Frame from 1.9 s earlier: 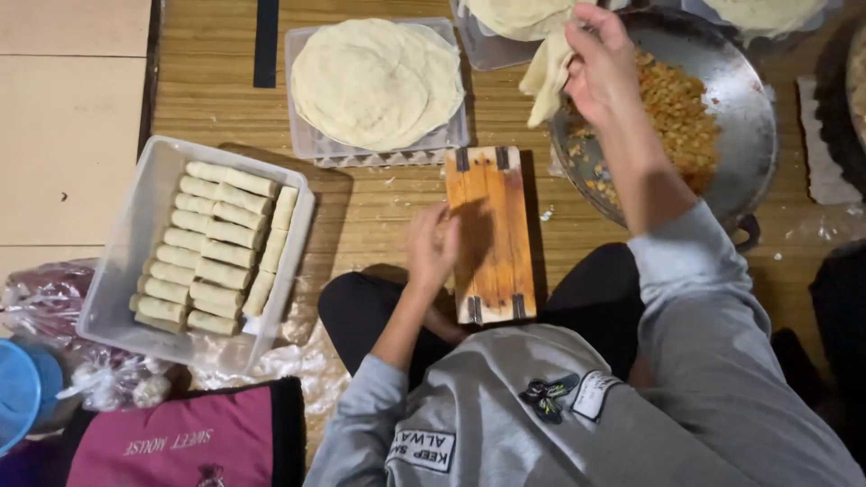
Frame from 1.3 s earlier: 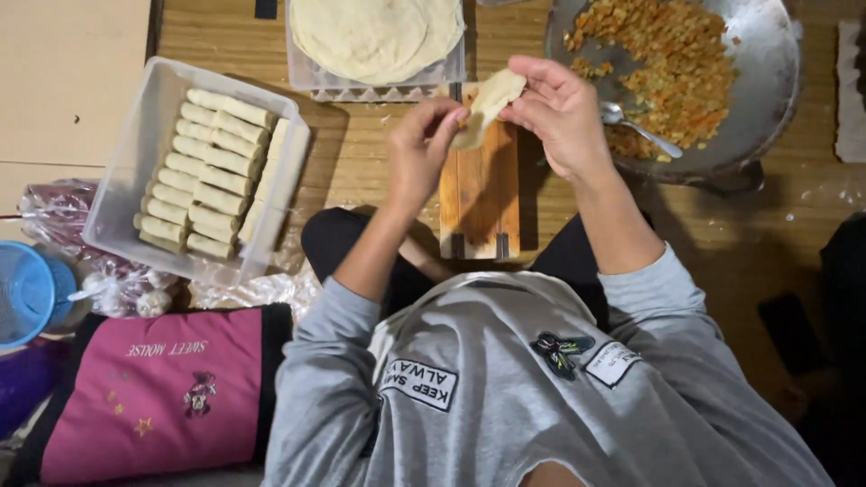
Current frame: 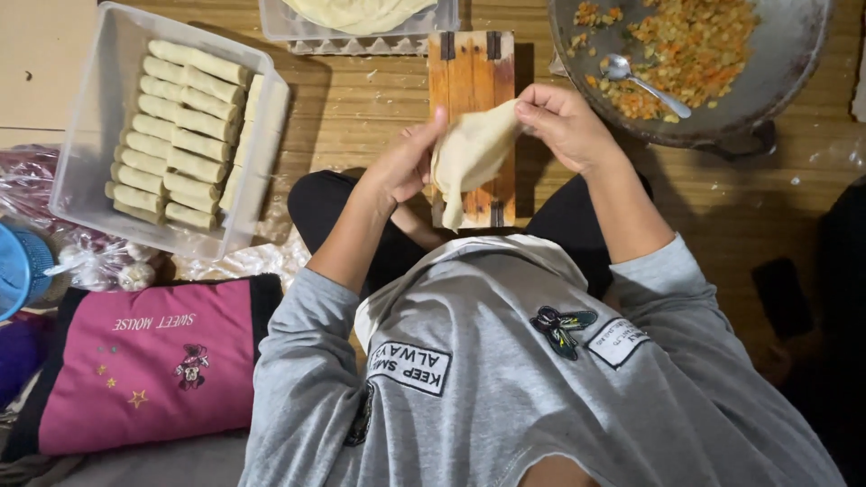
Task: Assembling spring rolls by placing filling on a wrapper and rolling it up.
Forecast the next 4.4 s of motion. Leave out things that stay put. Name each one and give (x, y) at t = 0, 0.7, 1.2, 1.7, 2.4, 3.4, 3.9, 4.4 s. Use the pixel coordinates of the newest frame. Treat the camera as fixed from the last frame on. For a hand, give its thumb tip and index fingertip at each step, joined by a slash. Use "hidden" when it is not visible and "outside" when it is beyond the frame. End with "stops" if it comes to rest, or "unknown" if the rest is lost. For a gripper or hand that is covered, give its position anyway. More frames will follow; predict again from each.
pale spring roll wrapper: (471, 152) (478, 140) (475, 156) (475, 146) (475, 135) (485, 133) stops
metal spoon: (644, 84) (644, 84) (644, 84) (644, 84) (644, 84) (668, 68) (666, 49) hidden
left hand: (438, 113)/(451, 145) (434, 139)/(438, 122) (433, 144)/(434, 138) (436, 86)/(443, 66) (434, 178)/(453, 144) (499, 222)/(501, 191) stops
right hand: (520, 112)/(519, 118) (520, 123)/(514, 100) (519, 153)/(507, 138) (526, 69)/(535, 64) (515, 174)/(508, 154) (651, 92)/(656, 86) (651, 97)/(663, 103) unknown

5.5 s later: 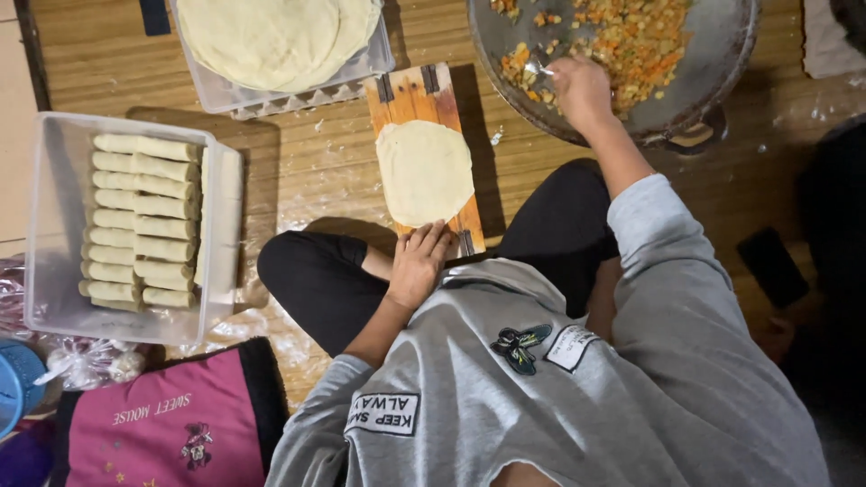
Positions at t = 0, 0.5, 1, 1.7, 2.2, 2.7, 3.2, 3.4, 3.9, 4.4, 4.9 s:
metal spoon: (545, 70) (556, 79) (543, 92) (544, 72) (463, 161) (448, 198) (538, 92) (574, 69) (547, 64) (542, 69) (483, 163)
left hand: (447, 252)/(447, 229) (446, 253)/(445, 234) (446, 255)/(445, 237) (443, 253)/(443, 232) (440, 245)/(440, 236) (445, 200)/(440, 187) (444, 197)/(438, 184) (440, 195)/(428, 189) (415, 199)/(415, 186) stops
right hand: (561, 78)/(553, 73) (576, 84)/(567, 76) (559, 98)/(550, 91) (558, 75)/(550, 69) (491, 152)/(483, 150) (468, 190)/(469, 190) (575, 93)/(573, 94) (601, 63)/(604, 71) (565, 73)/(561, 70) (560, 75)/(558, 71) (507, 161)/(505, 159)

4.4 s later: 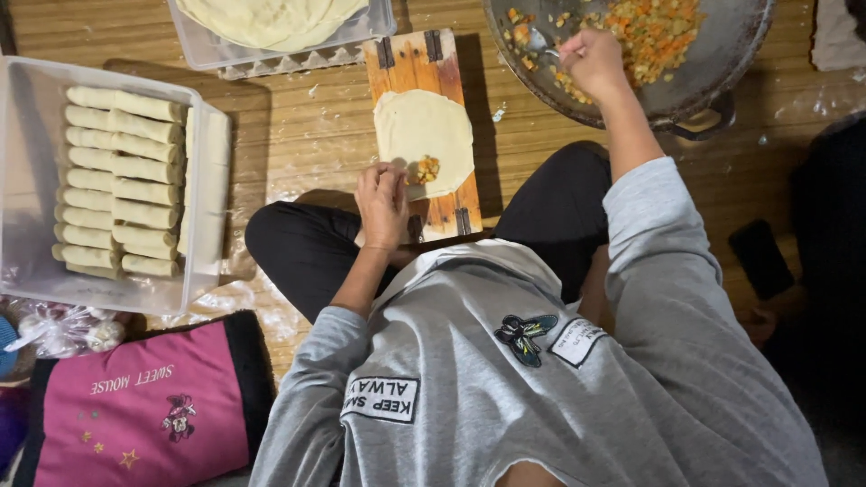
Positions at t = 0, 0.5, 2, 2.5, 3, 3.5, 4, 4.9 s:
metal spoon: (548, 50) (481, 147) (585, 91) stops
left hand: (403, 182)/(401, 173) (407, 183)/(404, 173) (421, 197)/(423, 169) (419, 181)/(420, 175) (417, 203)/(417, 172) (413, 192)/(414, 176) (399, 185)/(402, 176) (429, 212)/(426, 207)
right hand: (566, 58)/(564, 54) (506, 146)/(504, 144) (430, 187)/(426, 175) (430, 185)/(428, 180) (427, 203)/(420, 172) (434, 190)/(431, 174) (441, 182)/(438, 182) (518, 109)/(526, 117)

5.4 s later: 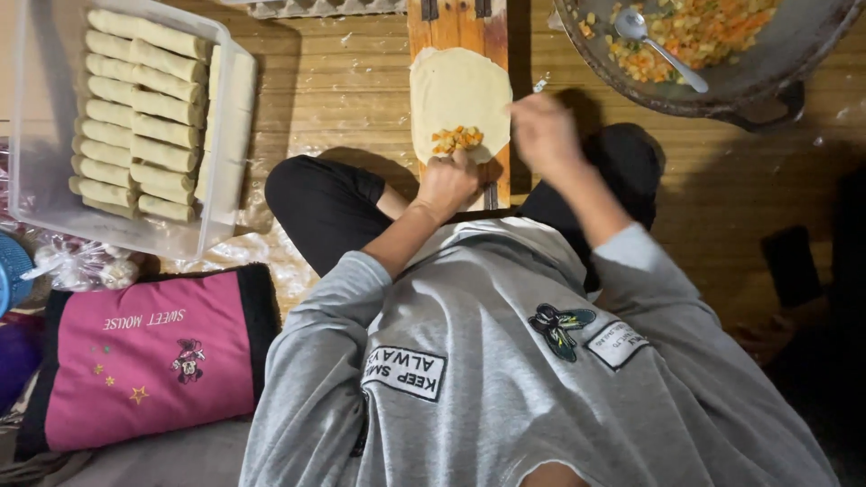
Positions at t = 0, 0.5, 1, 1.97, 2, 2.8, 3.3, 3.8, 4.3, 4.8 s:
left hand: (469, 174)/(459, 168) (457, 161)/(458, 156) (458, 167)/(449, 146) (442, 135)/(450, 118) (447, 141)/(454, 117) (487, 170)/(488, 133) (486, 165)/(492, 134) (475, 183)/(475, 123) (485, 156)/(478, 123) (446, 148)/(411, 135)
right hand: (525, 119)/(509, 109) (487, 133)/(469, 123) (474, 155)/(479, 150) (488, 135)/(491, 123) (488, 135)/(491, 124) (492, 134)/(491, 130) (492, 183)/(502, 162) (479, 190)/(504, 155) (502, 189)/(516, 152) (502, 101)/(477, 68)

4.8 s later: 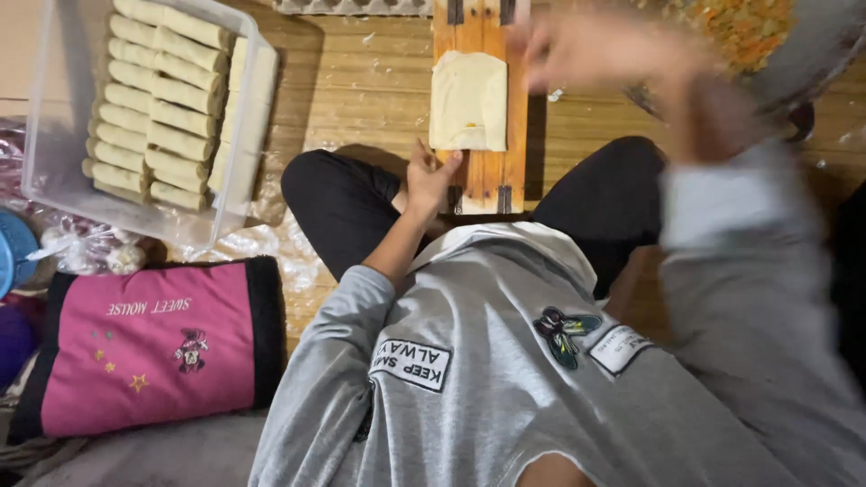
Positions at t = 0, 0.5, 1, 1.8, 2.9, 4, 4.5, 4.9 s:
left hand: (460, 155)/(426, 141) (430, 139)/(423, 144) (435, 145)/(430, 152) (464, 151)/(460, 138) (477, 150)/(463, 125) (443, 101)/(445, 82) (447, 106)/(449, 71) (446, 101)/(432, 69)
right hand: (520, 111)/(497, 79) (487, 23)/(493, 24) (446, 152)/(448, 150) (458, 101)/(461, 79) (496, 47)/(500, 56) (468, 91)/(470, 96) (477, 95)/(474, 101) (485, 90)/(484, 82)

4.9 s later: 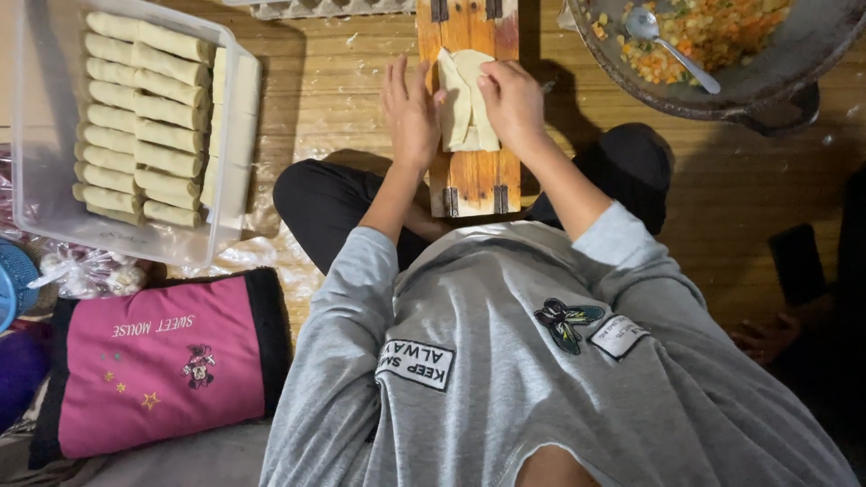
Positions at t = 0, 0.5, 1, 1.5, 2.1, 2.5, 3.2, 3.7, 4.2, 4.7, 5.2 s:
pale spring roll wrapper: (467, 101) (469, 103) (469, 105) (471, 96) (471, 87) (470, 79) (472, 57) (472, 52) (462, 135) (467, 144) (427, 143)
left hand: (444, 98)/(428, 66) (465, 143)/(463, 140) (467, 150)/(466, 140) (463, 124)/(472, 107) (453, 104)/(455, 94) (466, 110)/(474, 78) (453, 54)/(453, 23) (455, 71)/(459, 39) (442, 132)/(427, 104) (465, 158)/(463, 121) (362, 115)/(368, 102)
right hand: (485, 84)/(483, 76) (484, 152)/(487, 148) (487, 153)/(487, 143) (491, 119)/(488, 116) (490, 101)/(483, 96) (483, 107)/(481, 90) (489, 45)/(485, 44) (481, 70)/(476, 52) (473, 144)/(495, 118) (467, 164)/(465, 125) (440, 159)/(435, 129)

